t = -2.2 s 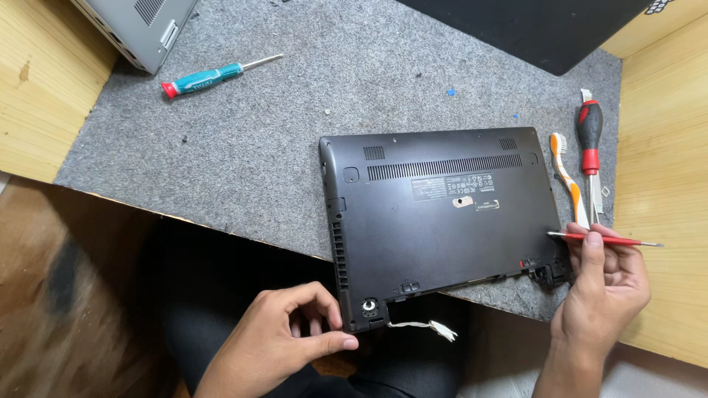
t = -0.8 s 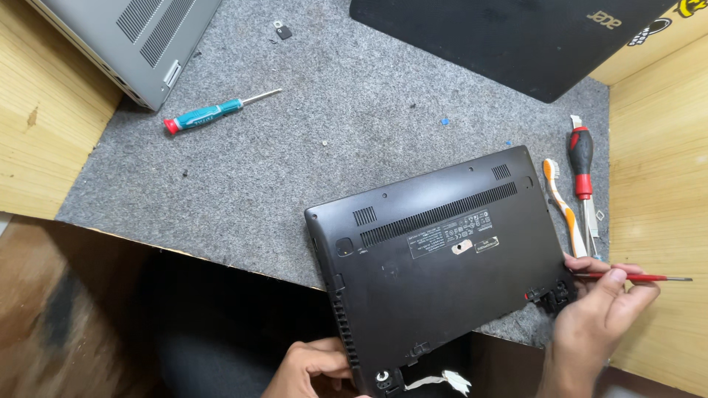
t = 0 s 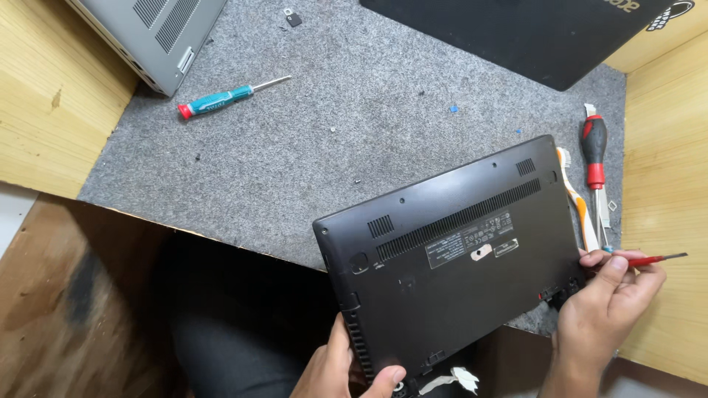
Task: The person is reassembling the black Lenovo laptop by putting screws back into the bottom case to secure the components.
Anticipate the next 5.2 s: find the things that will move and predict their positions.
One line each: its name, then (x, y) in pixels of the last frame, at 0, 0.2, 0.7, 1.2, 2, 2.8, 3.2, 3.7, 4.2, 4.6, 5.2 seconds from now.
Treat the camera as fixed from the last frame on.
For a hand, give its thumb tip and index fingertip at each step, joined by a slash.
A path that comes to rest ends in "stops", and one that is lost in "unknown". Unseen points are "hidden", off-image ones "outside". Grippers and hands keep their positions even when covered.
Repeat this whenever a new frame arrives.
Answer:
black Lenovo laptop: (456, 260) (456, 264) (475, 274) (460, 268) (426, 274) (402, 269) (412, 266) (410, 267) (409, 265) (406, 257) (392, 246)
thin red precision screwdriver: (639, 261) (637, 262) (642, 266) (650, 269) (686, 328) (691, 332) (675, 329) (666, 321) (657, 308) (605, 264) (579, 172)
left hand: (400, 369)/(373, 294) (409, 378)/(377, 304) (427, 389)/(369, 326) (416, 384)/(359, 302) (334, 321)/(324, 274) (325, 316)/(312, 278) (321, 315)/(307, 275) (324, 316)/(311, 271) (326, 319)/(311, 271) (310, 302)/(306, 261) (302, 262)/(283, 245)
right hand: (624, 262)/(623, 258) (625, 263)/(622, 259) (629, 265)/(625, 261) (637, 266)/(633, 264) (669, 315)/(667, 315) (676, 323)/(671, 317) (662, 319)/(658, 315) (650, 311)/(650, 310) (638, 301)/(636, 296) (592, 264)/(585, 262) (553, 182)/(561, 163)

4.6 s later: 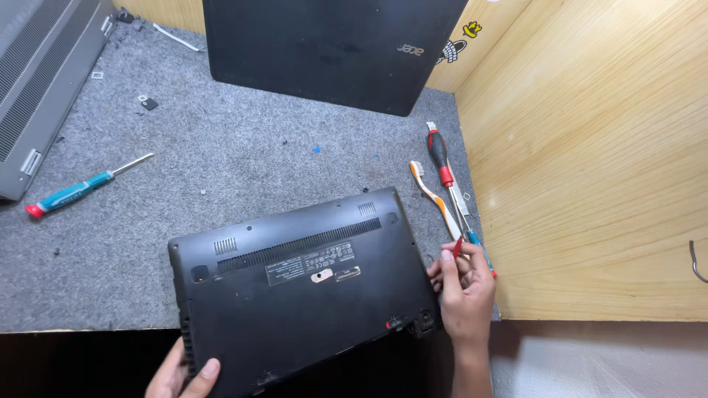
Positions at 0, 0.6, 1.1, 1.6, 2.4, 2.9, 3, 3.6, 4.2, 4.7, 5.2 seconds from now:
black Lenovo laptop: (304, 290) (287, 284) (294, 266) (310, 259) stops
thin red precision screwdriver: (456, 250) (413, 184) (441, 184) (444, 189) (437, 186) stops
left hand: (218, 361)/(212, 322) (203, 324)/(184, 313) (197, 281)/(171, 290) (201, 226)/(172, 236) (335, 177)/(336, 182) (444, 184)/(449, 180) (441, 186)/(445, 182) (439, 178)/(441, 177) (433, 179)/(438, 174) (438, 181)/(436, 177) (436, 182)/(438, 182)
right hand: (447, 252)/(443, 252) (396, 195)/(400, 179) (434, 180)/(429, 179) (436, 187)/(436, 182) (425, 190)/(425, 179) (420, 197)/(425, 196) (420, 192)/(427, 198) (419, 186)/(424, 191) (426, 191)/(420, 181) (422, 192)/(424, 184) (427, 196)/(426, 190)

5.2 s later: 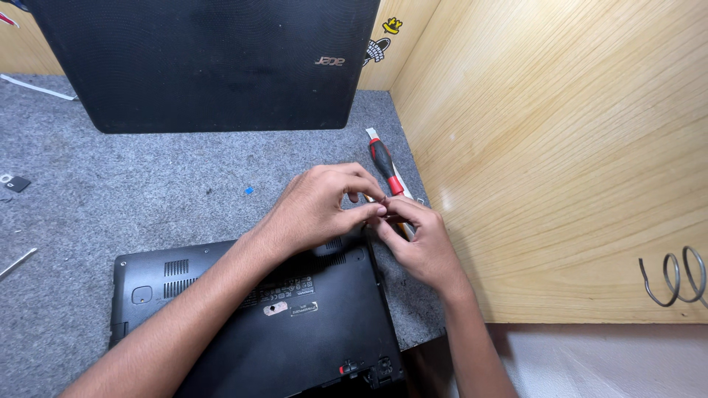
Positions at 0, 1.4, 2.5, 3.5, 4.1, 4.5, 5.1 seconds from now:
thin red precision screwdriver: (381, 207) (383, 206) (380, 213) (401, 222) (397, 221) stops
left hand: (378, 208)/(380, 208) (351, 193)/(357, 191) (382, 217)/(376, 211) (339, 210)/(332, 208) (303, 198)/(308, 193) (274, 207)/(279, 197) (325, 346)/(286, 242)
right hand: (373, 219)/(371, 213) (370, 215)/(369, 202) (370, 228)/(395, 160) (388, 224)/(429, 187) (386, 225)/(429, 187) (387, 225)/(427, 189) (387, 223)/(406, 198)

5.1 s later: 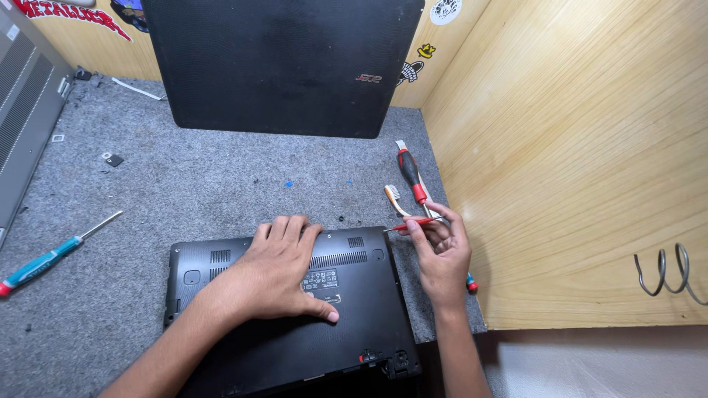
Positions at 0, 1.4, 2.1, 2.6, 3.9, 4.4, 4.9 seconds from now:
black Lenovo laptop: (288, 312) (288, 312) (288, 312) (288, 312) (278, 300) (279, 291) (282, 292)
thin red precision screwdriver: (415, 223) (381, 205) (366, 229) (377, 237) (442, 270) (426, 260) (415, 259)
left hand: (343, 325)/(317, 231) (342, 326)/(319, 234) (330, 250)/(341, 240) outside (310, 364)/(315, 357) (316, 348)/(319, 351) (321, 343)/(322, 345)
right hand: (409, 222)/(428, 201) (377, 202)/(386, 186) (359, 227)/(375, 208) (374, 233)/(384, 221) (450, 262)/(451, 253) (428, 254)/(432, 244) (415, 258)/(418, 244)

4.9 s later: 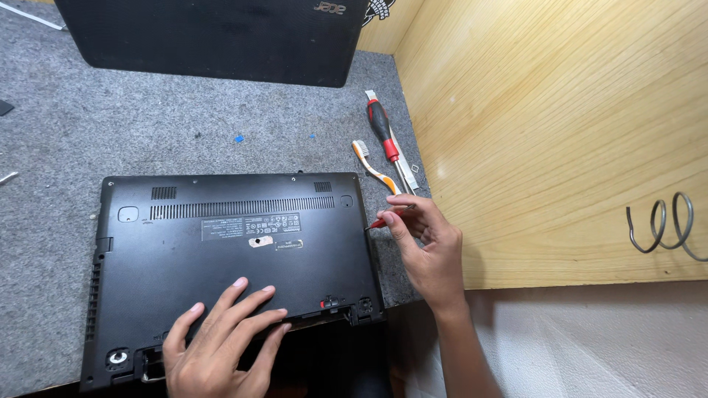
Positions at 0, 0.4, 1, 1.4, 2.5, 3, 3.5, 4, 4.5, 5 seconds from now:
thin red precision screwdriver: (385, 219) (382, 215) (380, 205) (314, 157) (207, 147) (189, 148) (147, 175) (136, 176) (156, 177) (146, 177)
left hand: (280, 313)/(281, 315) (279, 313)/(282, 319) (283, 328)/(285, 316) (241, 134)/(255, 124) (155, 89)/(168, 88) (140, 172)/(147, 173) (106, 129)/(117, 142) (120, 161)/(126, 124) (163, 171)/(167, 153) (145, 169)/(155, 159)
right hand: (384, 217)/(388, 202) (369, 223)/(391, 229) (375, 209)/(372, 195) (308, 159)/(309, 138) (206, 147)/(194, 133) (189, 144)/(176, 133) (146, 175)/(129, 164) (159, 178)/(146, 149) (173, 186)/(157, 123) (158, 185)/(127, 121)

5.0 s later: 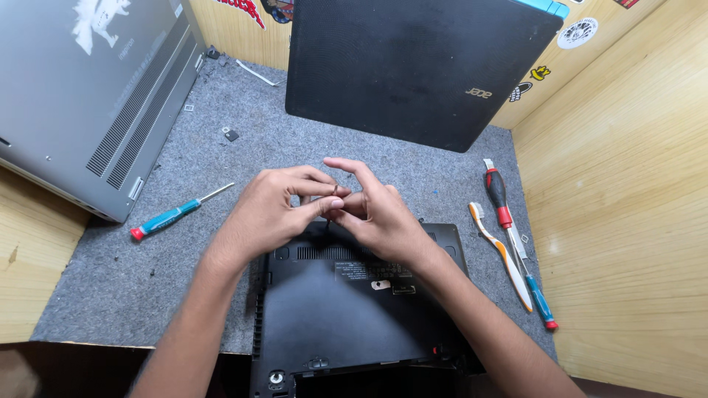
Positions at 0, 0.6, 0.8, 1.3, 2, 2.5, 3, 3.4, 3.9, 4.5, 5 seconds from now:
left hand: (338, 201)/(347, 195) (340, 200)/(342, 196) (344, 201)/(342, 196) (345, 206)/(355, 190) (352, 210)/(358, 201) (333, 204)/(344, 194) (350, 205)/(338, 195) (337, 210)/(346, 202) (340, 213)/(340, 205) (333, 216)/(351, 212) (340, 212)/(351, 204)
right hand: (333, 213)/(328, 162) (338, 220)/(330, 154) (342, 216)/(341, 149) (335, 220)/(335, 145) (335, 230)/(344, 147) (332, 220)/(333, 147) (357, 207)/(330, 178) (345, 198)/(337, 192) (339, 194)/(326, 178) (333, 201)/(326, 200) (339, 198)/(333, 191)

